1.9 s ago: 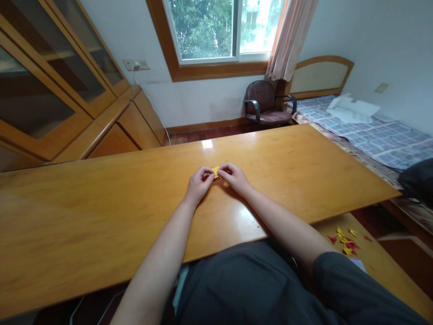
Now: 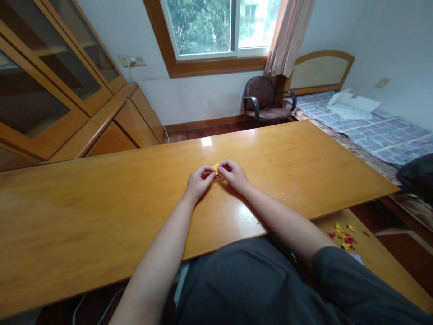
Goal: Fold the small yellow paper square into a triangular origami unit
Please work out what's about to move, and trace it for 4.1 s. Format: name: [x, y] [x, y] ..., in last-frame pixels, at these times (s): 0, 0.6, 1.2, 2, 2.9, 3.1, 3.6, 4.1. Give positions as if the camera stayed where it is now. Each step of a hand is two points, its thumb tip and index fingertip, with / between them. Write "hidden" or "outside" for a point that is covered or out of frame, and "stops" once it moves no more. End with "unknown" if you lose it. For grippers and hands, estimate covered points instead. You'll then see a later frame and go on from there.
left hand: [216, 175]/[214, 173] [213, 172]/[211, 169] [213, 173]/[211, 168] [212, 172]/[211, 170] [214, 172]/[210, 169] [214, 172]/[208, 169] [214, 172]/[209, 169] [217, 174]/[211, 164]

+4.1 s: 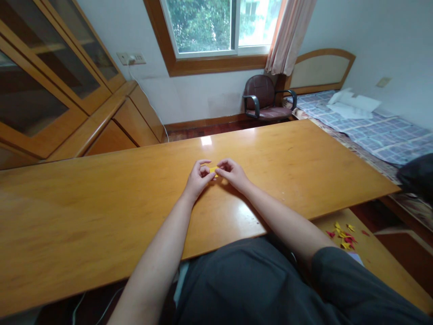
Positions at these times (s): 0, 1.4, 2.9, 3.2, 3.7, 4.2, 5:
left hand: [217, 173]/[211, 163] [214, 172]/[212, 174] stops
right hand: [216, 171]/[219, 167] [216, 172]/[218, 166] [215, 173]/[217, 168] [216, 169]/[217, 171] [215, 171]/[216, 175] stops

